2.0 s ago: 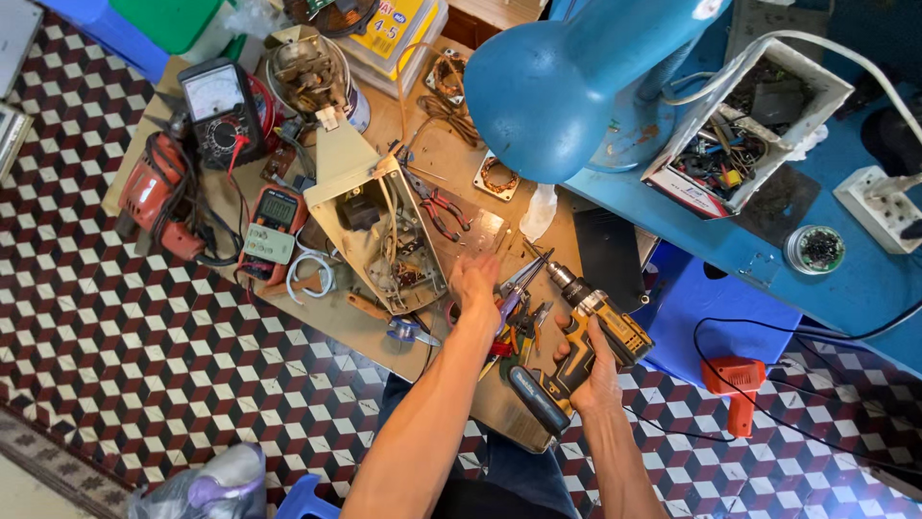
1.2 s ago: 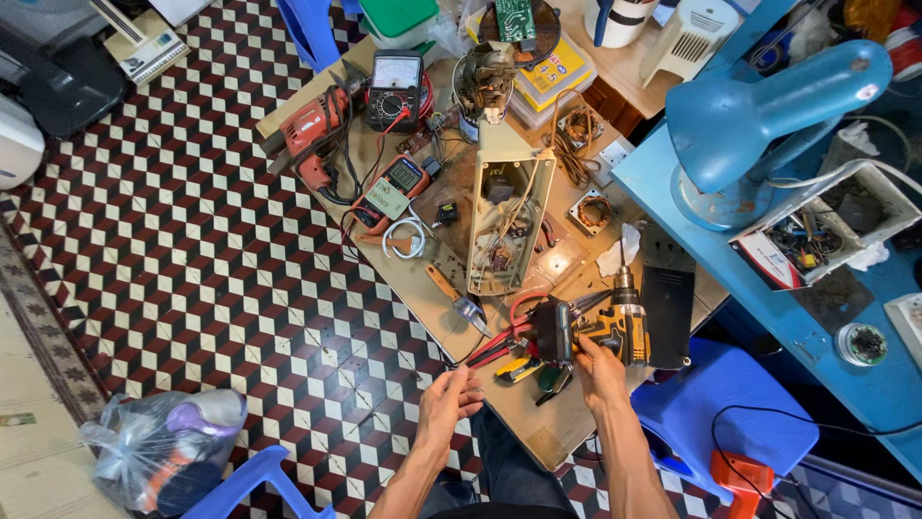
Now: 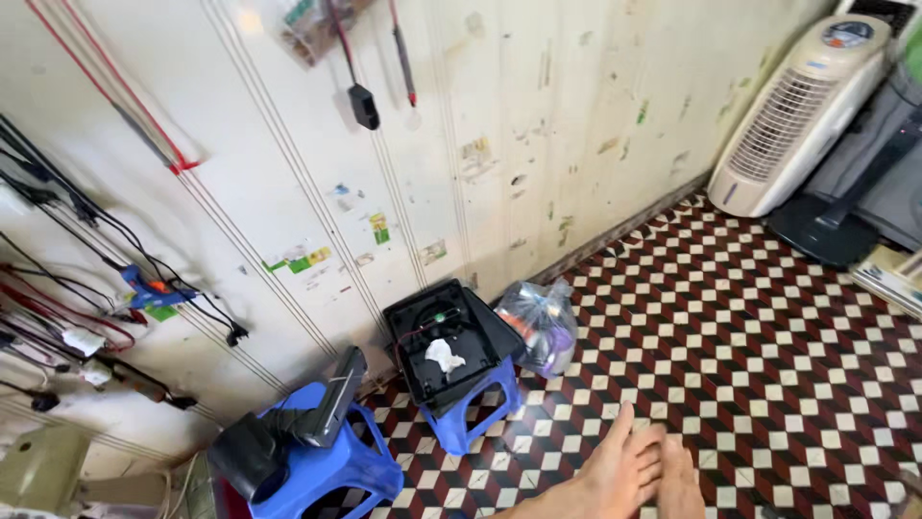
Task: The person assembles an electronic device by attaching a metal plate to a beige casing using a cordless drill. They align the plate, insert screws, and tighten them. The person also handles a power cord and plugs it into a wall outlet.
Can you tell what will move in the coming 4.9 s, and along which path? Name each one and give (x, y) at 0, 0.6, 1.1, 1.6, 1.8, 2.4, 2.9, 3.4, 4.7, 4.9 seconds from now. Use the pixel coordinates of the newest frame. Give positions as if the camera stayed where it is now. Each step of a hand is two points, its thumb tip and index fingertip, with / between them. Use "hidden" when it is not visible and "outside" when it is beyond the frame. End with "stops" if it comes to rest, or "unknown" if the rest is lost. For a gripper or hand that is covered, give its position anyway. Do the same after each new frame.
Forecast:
blue hot glue gun with black power cord: (151, 291) (151, 291) (151, 291) (151, 291) (151, 291) (73, 233) (95, 159) (61, 188) (214, 298) (255, 324)
left hand: (625, 413)/(659, 440) (331, 346)/(353, 350) (209, 271)/(213, 271) (177, 210)/(174, 214) (160, 217)/(157, 212) outside outside outside unknown
right hand: (706, 442)/(720, 434) (379, 367)/(380, 365) (253, 304)/(255, 302) (195, 198)/(208, 196) (162, 156)/(174, 158) outside outside outside (229, 177)/(219, 187) (222, 215)/(211, 228)

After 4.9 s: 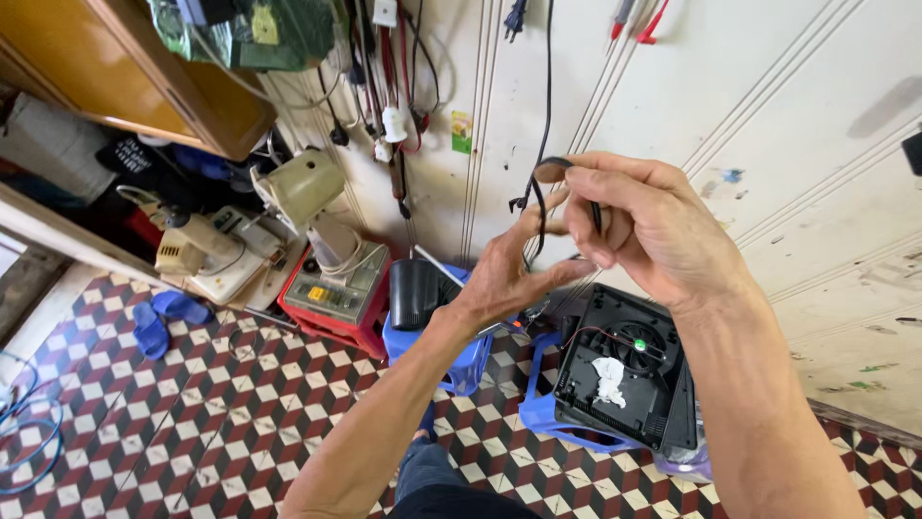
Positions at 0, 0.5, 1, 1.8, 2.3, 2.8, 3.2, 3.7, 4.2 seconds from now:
blue hot glue gun with black power cord: (520, 320) (406, 344) (322, 362) outside outside outside outside outside outside
left hand: (569, 271)/(552, 200) (451, 332)/(455, 333) (167, 346)/(224, 325) unknown
right hand: (582, 171)/(552, 176) (426, 166)/(388, 134) (352, 353)/(340, 370) outside outside outside outside outside outside

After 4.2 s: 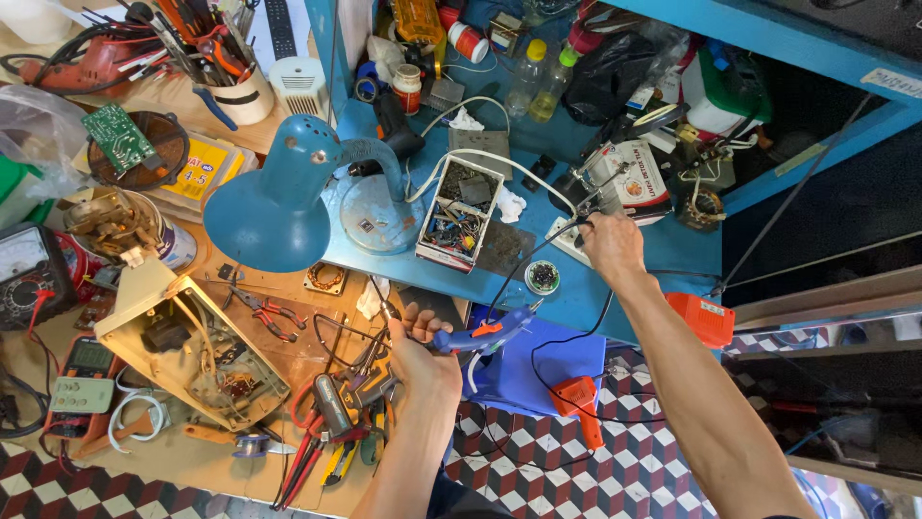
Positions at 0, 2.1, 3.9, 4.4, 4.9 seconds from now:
blue hot glue gun with black power cord: (483, 334) (551, 404) (458, 330) (329, 237) (317, 234)
left hand: (389, 321)/(414, 308) outside outside outside outside
right hand: (582, 224)/(590, 222) (547, 453)/(573, 431) (430, 360)/(448, 353) (320, 266)/(344, 258) (299, 259)/(328, 254)

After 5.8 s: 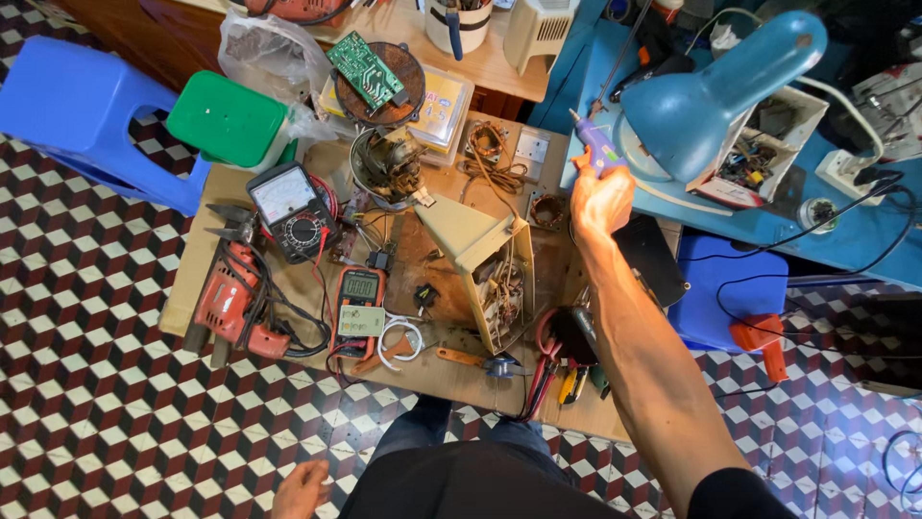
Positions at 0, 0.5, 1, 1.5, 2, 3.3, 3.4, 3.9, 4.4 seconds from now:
left hand: (332, 446)/(331, 448) (415, 369)/(416, 366) (478, 307)/(460, 301) (473, 305)/(457, 304) (489, 287)/(456, 264) (480, 297)/(454, 276) (478, 297)/(453, 276) (481, 306)/(456, 276) (483, 304)/(461, 280)
right hand: (585, 162)/(600, 179) (621, 280)/(634, 270) (655, 389)/(653, 377) (671, 382)/(660, 372) (663, 393)/(652, 384) (508, 293)/(505, 263) (499, 290)/(493, 260) (496, 281)/(490, 259) (502, 277)/(501, 255)

